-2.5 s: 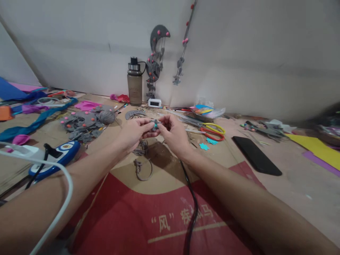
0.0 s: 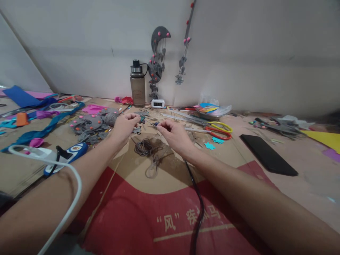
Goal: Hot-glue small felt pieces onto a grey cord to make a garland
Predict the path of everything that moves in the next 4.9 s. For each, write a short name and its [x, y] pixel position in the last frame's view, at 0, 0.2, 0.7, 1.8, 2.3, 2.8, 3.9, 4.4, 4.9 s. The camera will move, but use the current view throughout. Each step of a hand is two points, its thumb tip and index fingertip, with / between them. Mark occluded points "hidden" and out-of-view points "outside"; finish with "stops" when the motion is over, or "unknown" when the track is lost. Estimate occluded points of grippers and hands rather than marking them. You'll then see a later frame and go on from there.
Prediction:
blue hot glue gun: [156, 124] [156, 124] hidden [170, 124] [168, 115] [164, 116] stops
small teal and grey felt piece: [142, 118] [133, 115] [120, 111] [136, 110] [138, 113] [141, 115] stops
left hand: [142, 118]/[141, 119] [133, 114]/[131, 116] [120, 112]/[117, 113] [137, 112]/[133, 112] [138, 114]/[134, 115] [141, 115]/[138, 116] stops
right hand: [158, 127]/[158, 131] [155, 126]/[157, 131] [157, 121]/[157, 130] [171, 131]/[171, 131] [159, 125]/[161, 119] [158, 125]/[157, 125] stops

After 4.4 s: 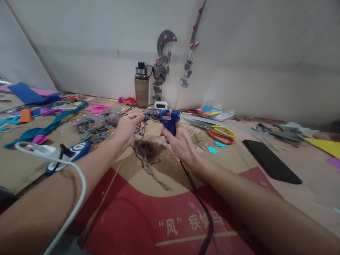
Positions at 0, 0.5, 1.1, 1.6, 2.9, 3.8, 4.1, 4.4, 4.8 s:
blue hot glue gun: [168, 119] [168, 119] [168, 119] [168, 119] [173, 118] [163, 129] stops
small teal and grey felt piece: [146, 116] [146, 116] [147, 116] [147, 116] [142, 114] [152, 120] [161, 126] [163, 128] [159, 124]
left hand: [146, 116]/[143, 118] [146, 117]/[143, 119] [147, 117]/[143, 119] [146, 117]/[143, 119] [142, 115]/[138, 117] [152, 120]/[151, 120] [162, 127]/[161, 126] [164, 127]/[163, 130] [160, 121]/[157, 123]

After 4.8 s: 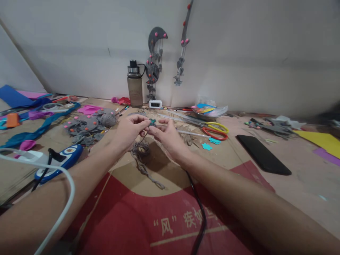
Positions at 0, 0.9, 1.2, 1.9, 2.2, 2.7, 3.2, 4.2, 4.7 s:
left hand: [153, 120]/[150, 123] [153, 122]/[151, 123] [154, 122]/[150, 124] [152, 122]/[150, 123] [155, 124]/[151, 127] [154, 128]/[153, 130] [158, 129]/[156, 129] [155, 127]/[152, 128] [157, 127]/[153, 127]
right hand: [152, 125]/[160, 120] [155, 131]/[158, 130] [152, 126]/[154, 129] [158, 125]/[159, 124] [157, 125]/[159, 126] [157, 126]/[157, 125] [158, 127]/[158, 128] [158, 127]/[160, 127] [160, 123]/[161, 128]

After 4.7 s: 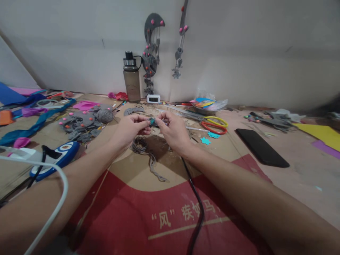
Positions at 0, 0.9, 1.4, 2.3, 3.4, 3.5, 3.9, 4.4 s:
left hand: [154, 122]/[149, 122] [157, 123]/[154, 124] [152, 121]/[147, 124] [155, 124]/[152, 126] [155, 123]/[150, 122] [155, 122]/[150, 122] [154, 121]/[149, 122] [147, 119]/[145, 120]
right hand: [157, 118]/[158, 123] [157, 118]/[161, 127] [153, 119]/[156, 121] [156, 123]/[155, 124] [156, 123]/[157, 126] [156, 123]/[157, 126] [154, 124]/[155, 128] [152, 128]/[148, 131]

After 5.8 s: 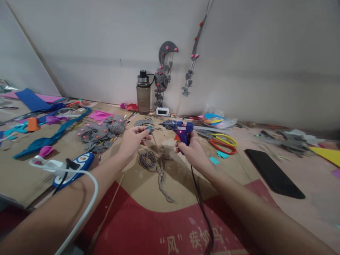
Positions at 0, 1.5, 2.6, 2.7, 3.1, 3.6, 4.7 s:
blue hot glue gun: [183, 132] [174, 136] [174, 137] [176, 136] [179, 136] [184, 146] [184, 146]
right hand: [179, 143]/[179, 135] [172, 145]/[169, 137] [171, 146]/[168, 138] [172, 145]/[170, 139] [178, 142]/[179, 144] [158, 138]/[164, 129] [154, 129]/[153, 129]

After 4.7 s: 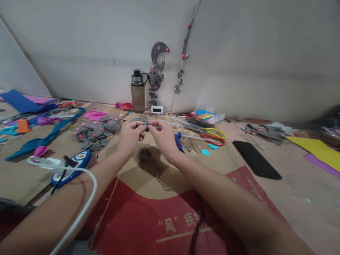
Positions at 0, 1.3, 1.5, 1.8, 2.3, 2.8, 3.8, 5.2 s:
small teal and grey felt piece: [147, 125] [149, 128] [150, 128] [151, 130] [152, 129] [153, 131] [145, 136] [149, 135]
left hand: [148, 125]/[146, 127] [151, 129]/[148, 129] [152, 130]/[149, 130] [152, 130]/[151, 131] [154, 131]/[152, 130] [154, 132]/[153, 131] [139, 129]/[142, 136] [141, 126]/[144, 131]
right hand: [149, 125]/[149, 125] [151, 132]/[153, 127] [153, 130]/[153, 128] [155, 129]/[154, 130] [155, 128]/[155, 129] [155, 129]/[155, 131] [148, 136]/[148, 137] [152, 134]/[152, 136]

